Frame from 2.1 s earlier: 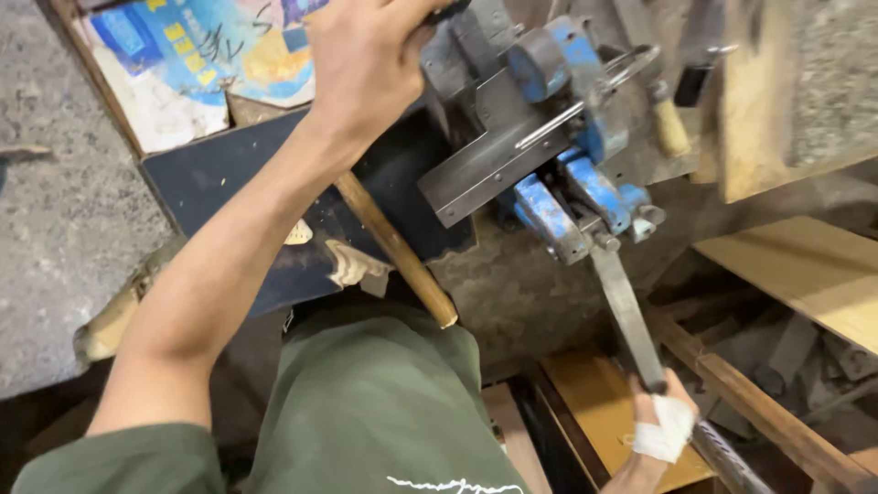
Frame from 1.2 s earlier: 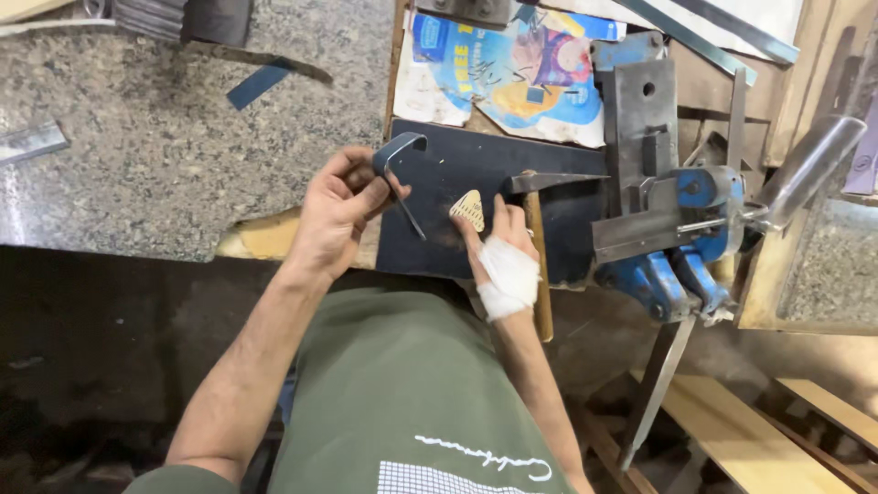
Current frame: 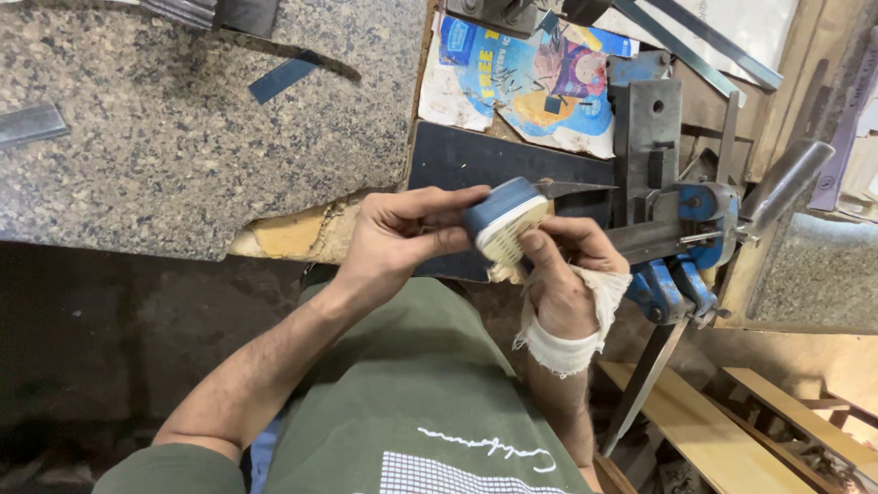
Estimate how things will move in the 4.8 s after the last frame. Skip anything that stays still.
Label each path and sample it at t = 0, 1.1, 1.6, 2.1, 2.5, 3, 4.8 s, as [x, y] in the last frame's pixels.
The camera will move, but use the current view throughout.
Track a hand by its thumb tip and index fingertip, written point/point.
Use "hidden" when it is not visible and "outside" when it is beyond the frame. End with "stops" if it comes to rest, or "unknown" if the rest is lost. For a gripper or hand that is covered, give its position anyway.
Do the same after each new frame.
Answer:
bent blue steel strip: [497, 204] [514, 215] [538, 277] [550, 220] [559, 234] [511, 195] hidden
rounded triangular wooden block: [514, 232] [525, 244] [529, 243] [529, 235] [529, 255] [539, 288] [444, 231]
long steel bender lever: [641, 384] [641, 384] [641, 384] [641, 384] [641, 384] [641, 384] [585, 397]
left hand: [468, 238]/[484, 194] [478, 244]/[501, 215] [490, 256]/[500, 214] [509, 264]/[516, 200] [512, 272]/[522, 214] [485, 234]/[493, 212] unknown
right hand: [532, 230]/[542, 223] [541, 250]/[570, 245] [521, 268]/[538, 236] [538, 253]/[537, 225] [543, 269]/[541, 243] [558, 285]/[545, 253] [596, 439]/[601, 439]

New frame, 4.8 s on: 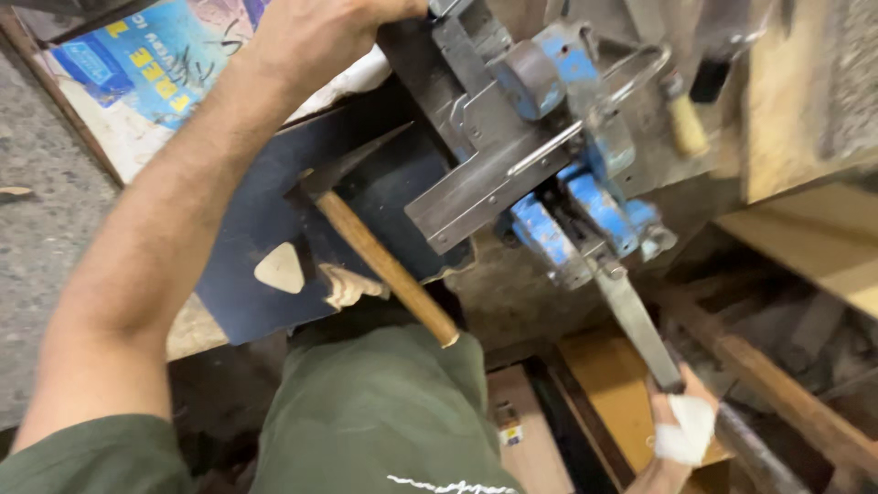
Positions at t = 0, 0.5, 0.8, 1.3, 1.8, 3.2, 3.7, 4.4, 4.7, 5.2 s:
bent blue steel strip: hidden hidden hidden [308, 84] outside outside [94, 399] [163, 304] [278, 359] [396, 146]
rounded triangular wooden block: [280, 269] [280, 269] [280, 269] [280, 269] [288, 239] [224, 334] [260, 334] [227, 274] [244, 275] [273, 276]
long steel bender lever: [637, 325] [645, 332] [630, 318] [619, 325] [623, 358] [623, 358] [623, 358] [623, 358] [623, 358] [633, 315]
right hand: [657, 380]/[669, 375] [658, 382]/[680, 377] [641, 369]/[655, 364] [583, 328]/[593, 321] [247, 276]/[261, 232] [114, 433]/[123, 395] [154, 432]/[182, 395] [205, 372]/[202, 346] [330, 357]/[318, 351] [615, 352]/[654, 339]

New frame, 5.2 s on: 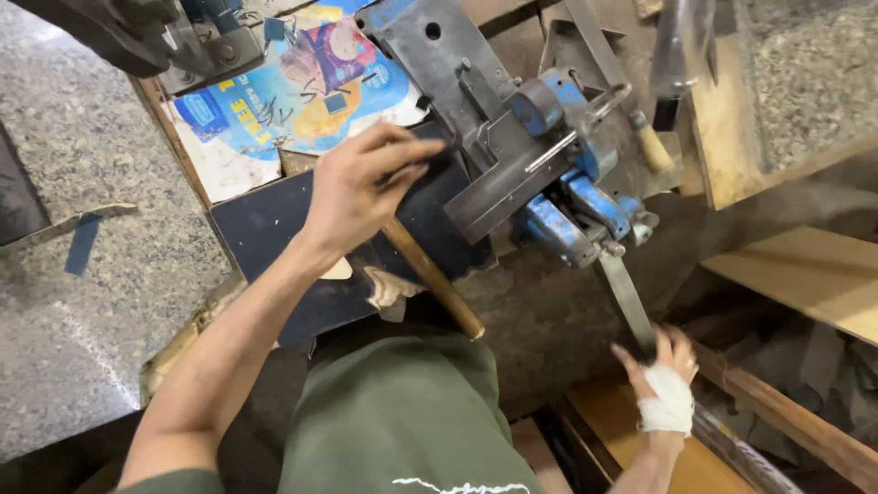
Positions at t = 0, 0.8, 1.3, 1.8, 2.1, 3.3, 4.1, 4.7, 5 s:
bent blue steel strip: [436, 141] [459, 49] [437, 58] [455, 59] [405, 115] [217, 255] [227, 318] [259, 320] [258, 321]
rounded triangular wooden block: [336, 269] [336, 269] [336, 269] [336, 269] [336, 269] [313, 267] [265, 343] [281, 357] [292, 346]
long steel bender lever: [627, 305] [647, 332] [621, 328] [629, 322] [641, 324] stops
left hand: [415, 167]/[433, 139] [444, 74]/[458, 59] [433, 84]/[444, 68] [414, 81]/[455, 63] [412, 138]/[462, 134] [203, 298]/[210, 272] [213, 360]/[201, 345] [242, 366]/[222, 365] [244, 364]/[226, 341]
right hand: [617, 338]/[648, 323] [665, 376]/[684, 367] [649, 378]/[664, 369] [653, 384]/[667, 378] [645, 329]/[670, 300] [324, 268]/[328, 238] [288, 343]/[294, 319] [303, 360]/[314, 331] [312, 350]/[322, 326]

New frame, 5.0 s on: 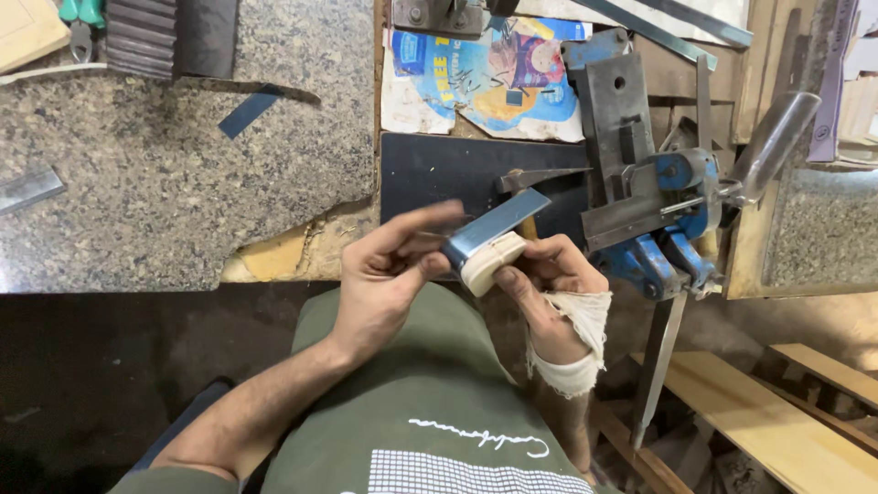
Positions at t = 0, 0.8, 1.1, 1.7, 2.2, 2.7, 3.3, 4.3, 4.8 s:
bent blue steel strip: [487, 229] [514, 219] [519, 210] [524, 214] [494, 194] [567, 136] [648, 110] [624, 115] [613, 112]
rounded triangular wooden block: [491, 262] [492, 247] [496, 241] [502, 246] [503, 256] [459, 206] stops
long steel bender lever: [657, 368] [657, 368] [657, 368] [657, 368] [657, 368] [657, 368] [616, 390] [614, 382] [608, 377]
left hand: [441, 262]/[452, 235] [467, 267]/[476, 215] [474, 246]/[482, 205] [470, 237]/[487, 211] [451, 218]/[457, 208] [525, 159]/[539, 141] [613, 113]/[637, 106] [591, 114]/[611, 116] [574, 118]/[600, 118]
right hand: [504, 272]/[520, 255] [501, 247]/[513, 230] [510, 245]/[524, 235] [516, 249]/[531, 237] [516, 259]/[526, 245] [554, 254]/[570, 245] [631, 436]/[648, 435] [622, 419]/[635, 415] [618, 418]/[628, 410]

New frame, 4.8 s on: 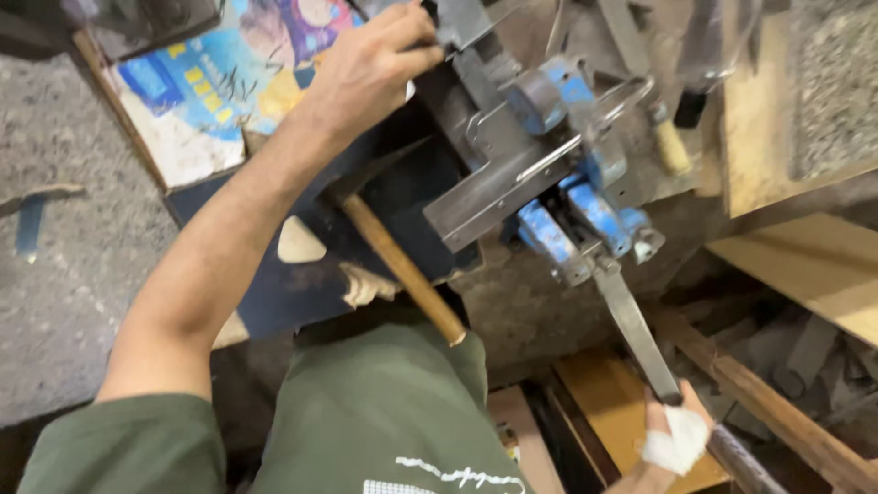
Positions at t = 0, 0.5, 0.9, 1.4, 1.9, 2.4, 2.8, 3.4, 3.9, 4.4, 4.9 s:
bent blue steel strip: [460, 34] [406, 71] [280, 152] [57, 302] [81, 372] [72, 429] [98, 457] [112, 458] [152, 426] [109, 398] [146, 369]
rounded triangular wooden block: [299, 242] [299, 242] [299, 242] [301, 278] [167, 384] [186, 417] [218, 428] [218, 436] [227, 421] [192, 389] [209, 381]
long steel bender lever: [637, 333] [637, 333] [637, 374] stops
left hand: [408, 70]/[440, 55] [392, 87]/[422, 73] [205, 200]/[224, 169] [28, 341]/[72, 311] [53, 410]/[90, 372] [54, 465]/[76, 431] outside/[118, 455] outside/[111, 465] [127, 468]/[129, 433] [95, 455]/[99, 395] [123, 433]/[134, 372]
right hand: [650, 383]/[666, 370] [642, 389]/[660, 379] [487, 325]/[495, 313] [292, 271]/[304, 245] [154, 410]/[164, 368] [184, 442]/[191, 427] [218, 448]/[225, 436] [226, 450]/[231, 452] [231, 437]/[232, 433] [182, 405]/[198, 383] [204, 404]/[227, 373]

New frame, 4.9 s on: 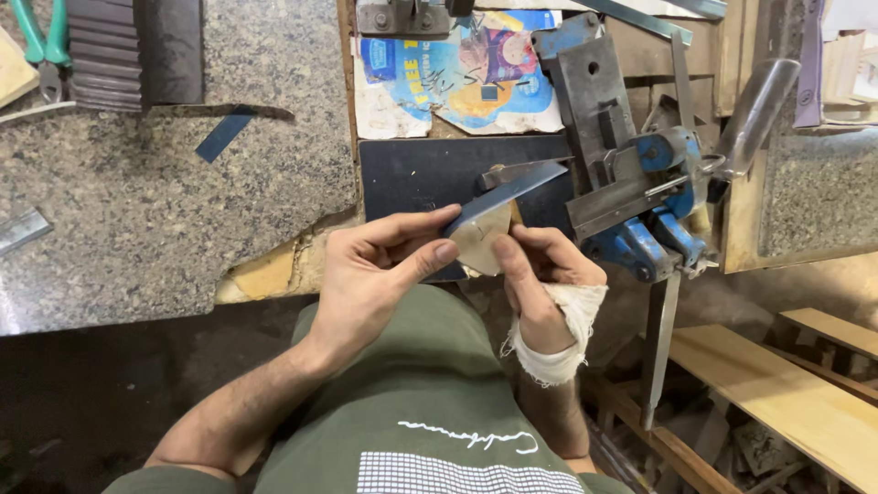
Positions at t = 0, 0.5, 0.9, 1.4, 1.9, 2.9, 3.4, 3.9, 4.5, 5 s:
bent blue steel strip: [497, 199] [462, 213] [466, 225] [460, 246] [464, 251] [487, 228] [480, 234] [359, 225] [152, 90] [176, 78]
rounded triangular wooden block: [481, 239] [478, 257] [495, 263] [501, 264] [507, 267] [514, 247] [496, 256] [311, 221] [54, 83] [17, 35]
wooden-handled hammer: [514, 215] [514, 215] [514, 215] [514, 215] [514, 215] [514, 215] [514, 215] [514, 215] [507, 202] [173, 84]
left hand: [446, 249]/[452, 211] [449, 255]/[455, 221] [465, 276]/[469, 234] [466, 281]/[463, 244] [467, 285]/[464, 246] [480, 272]/[485, 218] [468, 286]/[466, 233] [378, 268]/[358, 208] [192, 125]/[149, 67] [200, 113]/[163, 55]
right hand: [498, 245]/[507, 232] [471, 289]/[502, 222] [488, 298]/[496, 234] [459, 279]/[498, 233] [465, 287]/[497, 239] [514, 262]/[501, 237] [522, 272]/[496, 251] [465, 217]/[462, 212] [513, 208]/[506, 205] [249, 139]/[235, 106]

